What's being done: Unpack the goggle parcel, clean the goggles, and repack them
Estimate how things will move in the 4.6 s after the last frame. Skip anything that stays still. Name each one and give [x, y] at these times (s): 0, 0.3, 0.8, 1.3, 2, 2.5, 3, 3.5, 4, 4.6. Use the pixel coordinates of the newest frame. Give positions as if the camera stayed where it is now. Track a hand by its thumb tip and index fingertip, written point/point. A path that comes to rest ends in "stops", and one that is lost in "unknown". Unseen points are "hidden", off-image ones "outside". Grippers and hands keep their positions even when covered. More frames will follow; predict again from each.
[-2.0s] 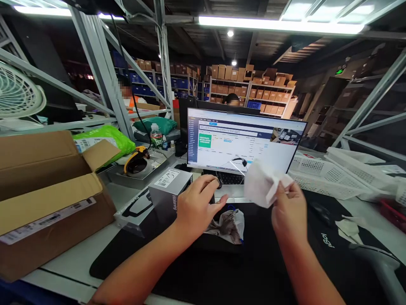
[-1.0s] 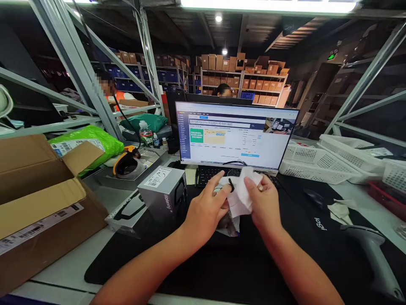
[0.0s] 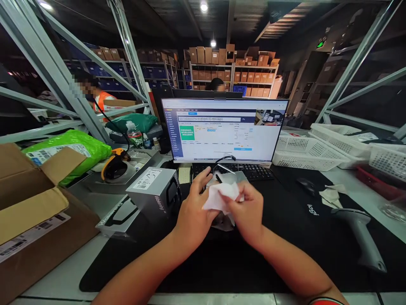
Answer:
clear safety goggles with black arms: [223, 174] [223, 173] [228, 174] [237, 182] [233, 174] [235, 170] [233, 171] [236, 187] [232, 210] [235, 227]
white cleaning wipe: [221, 197] [217, 205] [226, 192] [256, 197] [228, 206] [241, 187] [231, 198] [291, 164] [259, 214] [265, 227]
left hand: [214, 199]/[220, 183] [214, 201]/[220, 184] [220, 199]/[223, 186] [220, 202]/[230, 198] [215, 201]/[222, 194] [217, 194]/[223, 190] [218, 197]/[224, 191] [214, 194]/[217, 193] [220, 208]/[225, 209] [223, 218]/[228, 220]
right hand: [222, 192]/[237, 204] [215, 195]/[237, 202] [229, 186]/[244, 198] [255, 173]/[261, 180] [231, 198]/[253, 210] [242, 179]/[258, 195] [231, 192]/[253, 200] [294, 158]/[302, 164] [260, 213]/[274, 203] [267, 218]/[281, 221]

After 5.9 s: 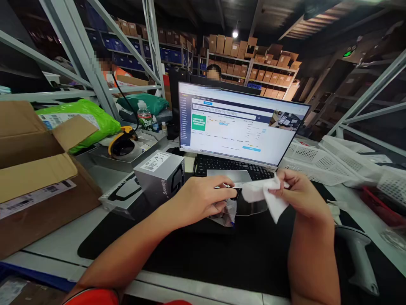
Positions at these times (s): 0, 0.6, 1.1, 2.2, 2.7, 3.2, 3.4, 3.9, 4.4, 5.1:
clear safety goggles with black arms: [244, 199] [227, 166] [246, 157] [231, 209] [231, 205] [227, 172] [226, 180] [234, 179] [233, 173] [236, 174]
white cleaning wipe: [266, 194] [233, 183] [249, 179] [254, 219] [258, 217] [288, 167] [242, 194] [256, 188] [235, 199] [243, 190]
left hand: [223, 200]/[232, 198] [216, 185]/[220, 171] [231, 207]/[231, 173] [220, 197]/[230, 189] [216, 197]/[231, 191] [211, 176]/[212, 172] [214, 181]/[215, 172] [223, 192]/[232, 177] [222, 188]/[227, 175] [222, 189]/[230, 176]
right hand: [268, 188]/[282, 188] [233, 177]/[242, 182] [252, 181]/[260, 190] [257, 211]/[278, 216] [254, 212]/[277, 216] [285, 161]/[294, 162] [234, 184]/[240, 194] [245, 181]/[247, 178] [230, 194]/[248, 193] [237, 187]/[250, 189]

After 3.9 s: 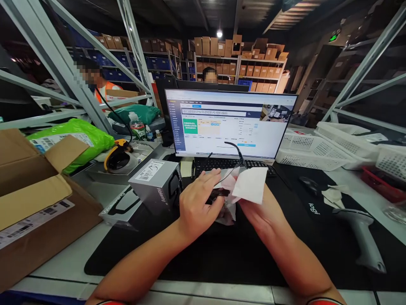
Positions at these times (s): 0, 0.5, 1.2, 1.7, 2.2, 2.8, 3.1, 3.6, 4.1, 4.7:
clear safety goggles with black arms: [227, 178] [226, 173] [229, 173] [227, 174] [229, 179] [227, 179] [207, 180] [217, 181] [218, 177] [220, 174]
white cleaning wipe: [249, 185] [230, 198] [237, 188] [222, 196] [252, 180] [254, 182] [256, 191] [276, 167] [226, 189] [257, 163]
left hand: [218, 192]/[224, 177] [217, 189]/[219, 175] [218, 190]/[223, 175] [221, 191]/[220, 175] [217, 190]/[225, 177] [214, 189]/[227, 177] [197, 181]/[205, 166] [198, 182]/[211, 166] [210, 188]/[220, 172] [205, 183]/[211, 164]
right hand: [236, 179]/[240, 175] [223, 194]/[243, 191] [230, 186]/[244, 185] [219, 194]/[241, 197] [244, 170]/[245, 172] [249, 171]/[243, 173] [254, 191]/[263, 183] [282, 176]/[283, 171] [225, 207]/[208, 200] [249, 174]/[245, 171]

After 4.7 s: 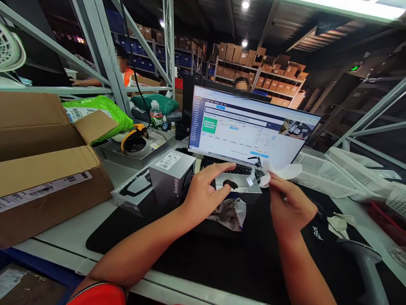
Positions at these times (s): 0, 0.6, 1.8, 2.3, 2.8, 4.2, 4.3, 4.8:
clear safety goggles with black arms: [242, 177] [243, 181] [241, 188] [241, 194] [242, 190] [242, 183] stops
white cleaning wipe: [282, 174] [248, 186] [250, 186] [247, 185] [252, 183] [262, 181] [256, 188] [254, 188]
left hand: [225, 183]/[236, 166] [228, 188]/[237, 166] [237, 189]/[241, 168] [236, 194]/[243, 173] [237, 193]/[243, 171] [232, 188]/[238, 164] [229, 188]/[236, 164] [229, 187]/[235, 162]
right hand: [271, 183]/[269, 179] [256, 196]/[245, 183] [250, 196]/[244, 185] [244, 192]/[241, 182] [252, 191]/[250, 183] [260, 187]/[263, 180] [250, 191]/[257, 189] [247, 200]/[253, 194]

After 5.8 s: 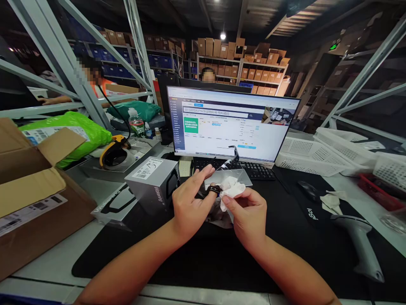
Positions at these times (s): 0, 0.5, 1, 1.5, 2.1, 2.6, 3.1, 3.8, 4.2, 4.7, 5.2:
clear safety goggles with black arms: [221, 180] [227, 180] [225, 182] [227, 189] [222, 209] [216, 185] [215, 175] [227, 176] [228, 177] [235, 186] [222, 177]
white cleaning wipe: [232, 191] [241, 182] [257, 173] [284, 169] [239, 202] [243, 196] [232, 192] [236, 190] [234, 185] [246, 182] [222, 201]
left hand: [210, 186]/[212, 166] [212, 191]/[226, 172] [207, 185]/[218, 168] [208, 190]/[224, 174] [209, 193]/[222, 178] [209, 183]/[211, 159] [227, 202]/[217, 176] [218, 201]/[226, 183] [221, 206]/[227, 184] [222, 211]/[236, 194] [219, 199]/[223, 177]
right hand: [220, 198]/[234, 197] [238, 182]/[254, 186] [255, 170]/[264, 174] [281, 176]/[292, 174] [247, 205]/[245, 201] [239, 196]/[250, 200] [225, 194]/[236, 196] [232, 189]/[247, 192] [229, 185]/[242, 189] [242, 175]/[261, 179] [219, 197]/[238, 213]

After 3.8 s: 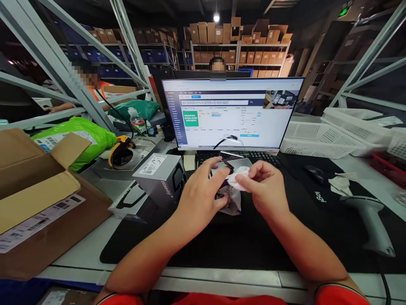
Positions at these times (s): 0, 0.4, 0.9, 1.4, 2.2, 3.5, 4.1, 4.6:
clear safety goggles with black arms: [230, 165] [230, 167] [238, 175] [225, 166] [244, 175] [235, 167] stops
white cleaning wipe: [239, 178] [236, 173] [248, 169] [226, 189] [259, 163] [248, 169] stops
left hand: [223, 190]/[229, 172] [225, 194]/[230, 173] [227, 199]/[239, 182] [223, 188]/[226, 166] [231, 202]/[241, 183] [233, 184]/[229, 179] [234, 187]/[233, 180] [236, 189]/[232, 182]
right hand: [234, 177]/[250, 179] [231, 173]/[245, 176] [244, 162]/[263, 165] [222, 185]/[242, 200] [256, 156]/[274, 167] [243, 171]/[261, 181] [253, 159]/[269, 174] [247, 167]/[267, 179]

